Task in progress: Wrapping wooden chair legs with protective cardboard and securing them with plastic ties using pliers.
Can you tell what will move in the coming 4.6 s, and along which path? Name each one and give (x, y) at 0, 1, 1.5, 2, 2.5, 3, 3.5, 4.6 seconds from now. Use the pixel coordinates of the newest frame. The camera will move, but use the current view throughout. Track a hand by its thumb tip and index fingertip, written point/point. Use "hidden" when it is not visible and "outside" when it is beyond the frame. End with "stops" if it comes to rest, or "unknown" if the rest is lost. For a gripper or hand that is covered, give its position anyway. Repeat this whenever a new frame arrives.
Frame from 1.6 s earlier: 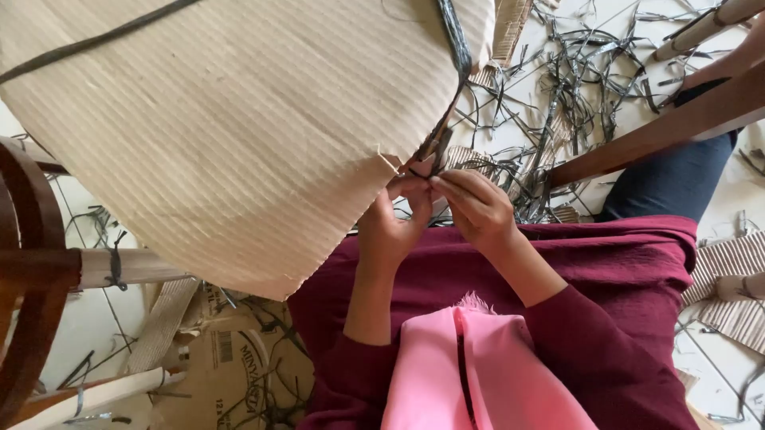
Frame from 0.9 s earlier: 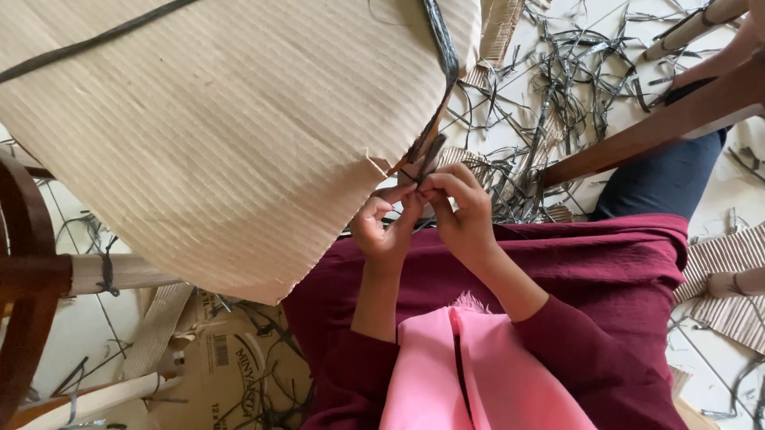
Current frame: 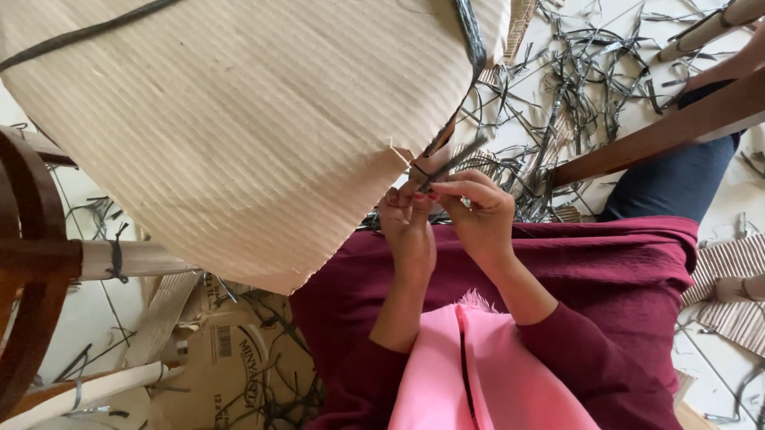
thin black plastic tie strip: hidden hidden hidden (506, 227) (521, 201) (519, 220) (485, 233) (493, 199)
left hand: (421, 192)/(400, 198) (473, 244)/(450, 249) (488, 240)/(475, 252) (480, 262)/(478, 251) (500, 269)/(496, 242) (497, 250)/(473, 209) (472, 234)/(483, 233) (386, 223)/(389, 245)
right hand: (435, 191)/(433, 187) (477, 239)/(478, 230) (477, 273)/(477, 269) (509, 223)/(512, 219) (547, 186)/(544, 186) (536, 199)/(525, 202) (509, 220)/(524, 199) (603, 189)/(591, 184)

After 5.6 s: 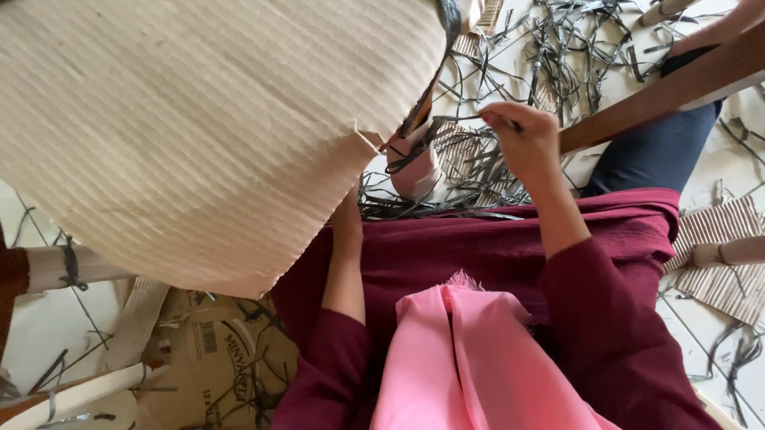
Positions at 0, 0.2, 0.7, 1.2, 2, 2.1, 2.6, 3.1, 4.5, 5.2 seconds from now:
thin black plastic tie strip: (447, 118) (430, 126) (414, 168) (410, 196) (412, 200) (415, 203) (430, 199) (436, 197) (411, 190) (418, 197)
left hand: (365, 173)/(356, 168) (356, 152)/(354, 155) (381, 230)/(382, 238) (384, 232)/(380, 236) (424, 241)/(411, 239) (432, 233)/(418, 236) (416, 203)/(430, 187) (437, 187)/(437, 180) (416, 183)/(406, 191) (409, 203)/(412, 200)
right hand: (485, 117)/(479, 114) (456, 115)/(448, 113) (442, 164)/(437, 159) (419, 191)/(434, 199) (402, 187)/(418, 196) (409, 192)/(420, 198) (427, 201)/(432, 213) (436, 214)/(445, 225) (437, 202)/(425, 196) (432, 202)/(426, 202)

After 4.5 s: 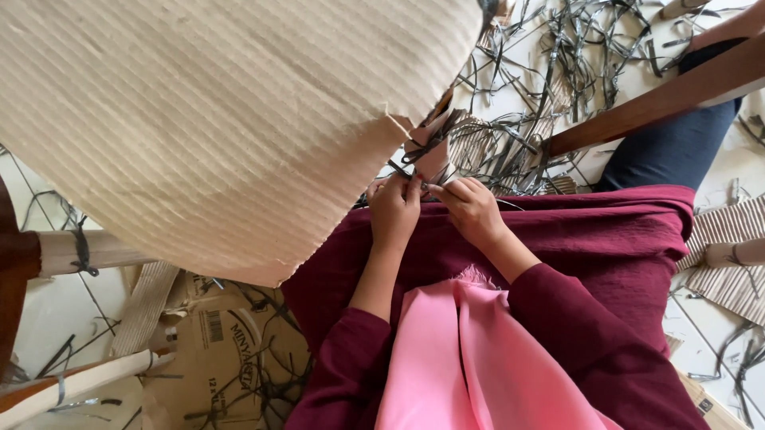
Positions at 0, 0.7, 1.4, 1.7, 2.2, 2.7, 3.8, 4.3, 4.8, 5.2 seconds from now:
thin black plastic tie strip: (418, 183) (425, 191) (428, 193) (427, 180) (431, 179) (435, 192) (426, 178) (422, 176) (422, 179) (427, 182)
left hand: (423, 176)/(414, 185) (415, 196)/(419, 193) (414, 184)/(413, 194) (391, 182)/(401, 175) (428, 184)/(419, 182) (433, 184)/(432, 183) (431, 185)/(434, 182) (422, 177)/(405, 167) (419, 185)/(402, 175) (428, 188)/(401, 168)
right hand: (445, 196)/(433, 189) (439, 196)/(433, 196) (450, 218)/(448, 213) (460, 182)/(463, 184) (447, 194)/(449, 197) (446, 213)/(447, 215) (439, 186)/(436, 184) (440, 193)/(432, 190) (433, 183)/(428, 185) (435, 186)/(433, 184)

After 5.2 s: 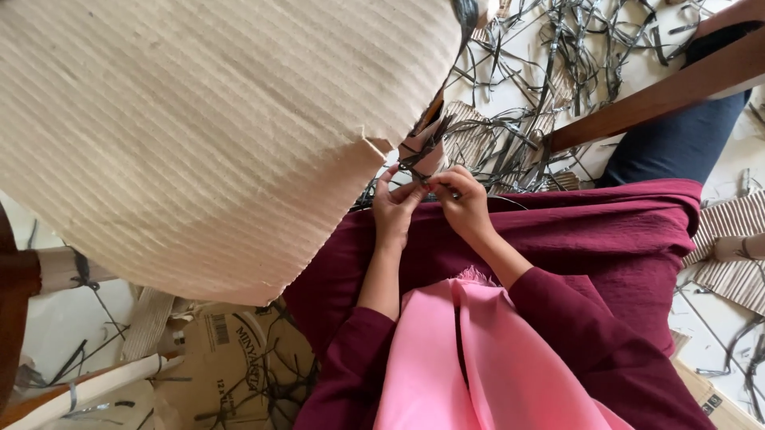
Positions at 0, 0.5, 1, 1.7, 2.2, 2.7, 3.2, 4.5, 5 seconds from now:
long black plastic tie strip: hidden hidden hidden hidden (475, 207) (474, 213) (511, 189) (502, 196) (519, 158)
left hand: (426, 187)/(398, 166) (413, 177)/(403, 173) (443, 231)/(431, 221) (447, 228)/(451, 229) (444, 227)/(452, 201) (442, 233)/(446, 228) (447, 229)/(449, 226) (428, 201)/(435, 198) (472, 227)/(478, 223)
right hand: (432, 184)/(430, 182) (452, 166)/(450, 171) (507, 181)/(507, 172) (466, 196)/(470, 189) (480, 221)/(483, 219) (474, 217)/(479, 204) (521, 174)/(518, 161) (537, 202)/(531, 194) (560, 153)/(578, 187)

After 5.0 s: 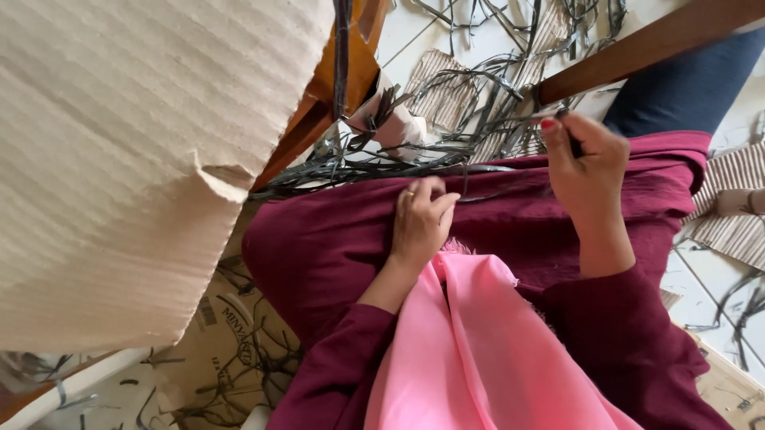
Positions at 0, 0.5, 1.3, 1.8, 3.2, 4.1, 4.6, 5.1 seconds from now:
long black plastic tie strip: (496, 129) (430, 28) (399, 116) (415, 147) (428, 169) (414, 146) (410, 141) (410, 134)
left hand: (451, 203)/(457, 199) (457, 240)/(441, 212) (368, 161)/(361, 152) (391, 201)/(387, 207) (406, 171)/(424, 157) (416, 144)/(423, 135) (419, 144)/(421, 140) (409, 141)/(401, 143)
right hand: (543, 122)/(564, 161) (479, 14)/(458, 30) (418, 118)/(417, 118) (432, 145)/(427, 140) (423, 177)/(419, 171) (419, 172)/(417, 169) (419, 150)/(413, 142) (427, 152)/(415, 148)

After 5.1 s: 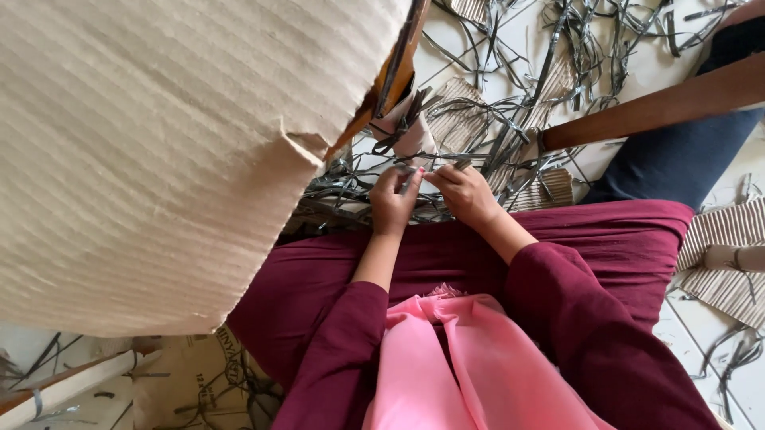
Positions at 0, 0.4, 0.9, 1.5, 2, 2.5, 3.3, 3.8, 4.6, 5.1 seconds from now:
left hand: (422, 169)/(414, 171) (416, 168)/(402, 168) (424, 173)/(426, 173) (390, 177)/(387, 177) (418, 184)/(413, 176) (431, 173)/(430, 174) (424, 174)/(428, 170) (414, 169)/(399, 169) (418, 176)/(395, 168) (416, 177)/(397, 174)
right hand: (438, 182)/(427, 177) (431, 177)/(424, 175) (431, 177)/(429, 176) (440, 162)/(441, 165) (444, 153)/(449, 156) (441, 186)/(442, 182) (431, 178)/(425, 169) (429, 182)/(423, 180) (423, 174)/(423, 174) (424, 180)/(422, 175)

